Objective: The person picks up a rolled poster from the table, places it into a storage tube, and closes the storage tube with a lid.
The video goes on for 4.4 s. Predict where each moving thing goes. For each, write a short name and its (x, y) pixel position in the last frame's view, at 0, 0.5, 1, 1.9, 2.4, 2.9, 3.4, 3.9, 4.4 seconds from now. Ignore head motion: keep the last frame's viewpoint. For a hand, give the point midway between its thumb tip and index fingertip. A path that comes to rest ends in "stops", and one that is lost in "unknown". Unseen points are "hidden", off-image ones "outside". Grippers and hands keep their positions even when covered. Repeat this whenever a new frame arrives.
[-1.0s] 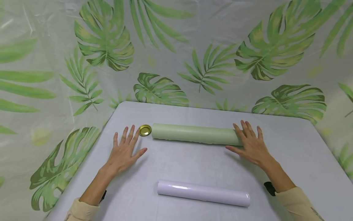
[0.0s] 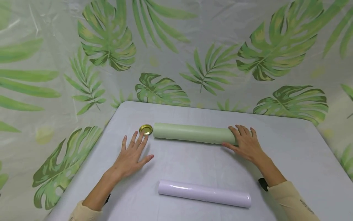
light green storage tube: (201, 134) (201, 134) (201, 134) (202, 134) (201, 132) (201, 132) (201, 133) (206, 130) (221, 129)
rolled white poster: (205, 193) (205, 193) (205, 193) (204, 194) (196, 183) (186, 173) (175, 164) (163, 155) (152, 146)
left hand: (153, 145) (170, 161) (181, 175) (185, 187) (178, 180) (170, 172) (160, 166) (148, 160) (137, 152)
right hand: (228, 135) (228, 135) (229, 135) (228, 134) (228, 132) (227, 133) (227, 134) (235, 133) (250, 132)

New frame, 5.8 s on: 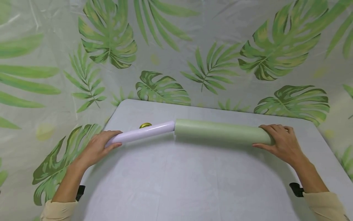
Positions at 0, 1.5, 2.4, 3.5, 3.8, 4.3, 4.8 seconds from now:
light green storage tube: (228, 133) (216, 133) (213, 135) (209, 134) stops
rolled white poster: (143, 133) (151, 135) (150, 137) (146, 132) (145, 132) (146, 131) (147, 129)
left hand: (124, 139) (132, 137) (139, 137) (134, 130) (136, 128) stops
right hand: (260, 137) (249, 135) (246, 137) (242, 137) stops

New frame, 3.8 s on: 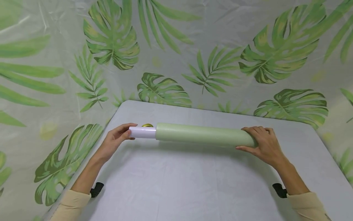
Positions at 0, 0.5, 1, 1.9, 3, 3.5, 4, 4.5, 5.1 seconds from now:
light green storage tube: (208, 135) (208, 135) (208, 135) (204, 135) (201, 136) (202, 136) (207, 136) stops
left hand: (137, 128) (137, 127) (139, 127) (147, 128) (153, 129) (153, 129) (149, 127) (152, 128) (153, 125)

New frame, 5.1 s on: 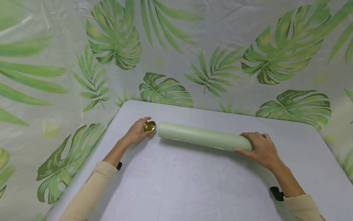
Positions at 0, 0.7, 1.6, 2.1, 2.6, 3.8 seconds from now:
light green storage tube: (209, 138) (209, 138) (207, 138) (206, 138) (207, 140) (205, 144)
round gold lid: (150, 126) (152, 124) (155, 130) (155, 131) (156, 131) hidden
left hand: (154, 125) (156, 123) (159, 126) (159, 127) (160, 129) (163, 134)
right hand: (240, 143) (240, 144) (238, 144) (238, 143) (237, 144) (233, 147)

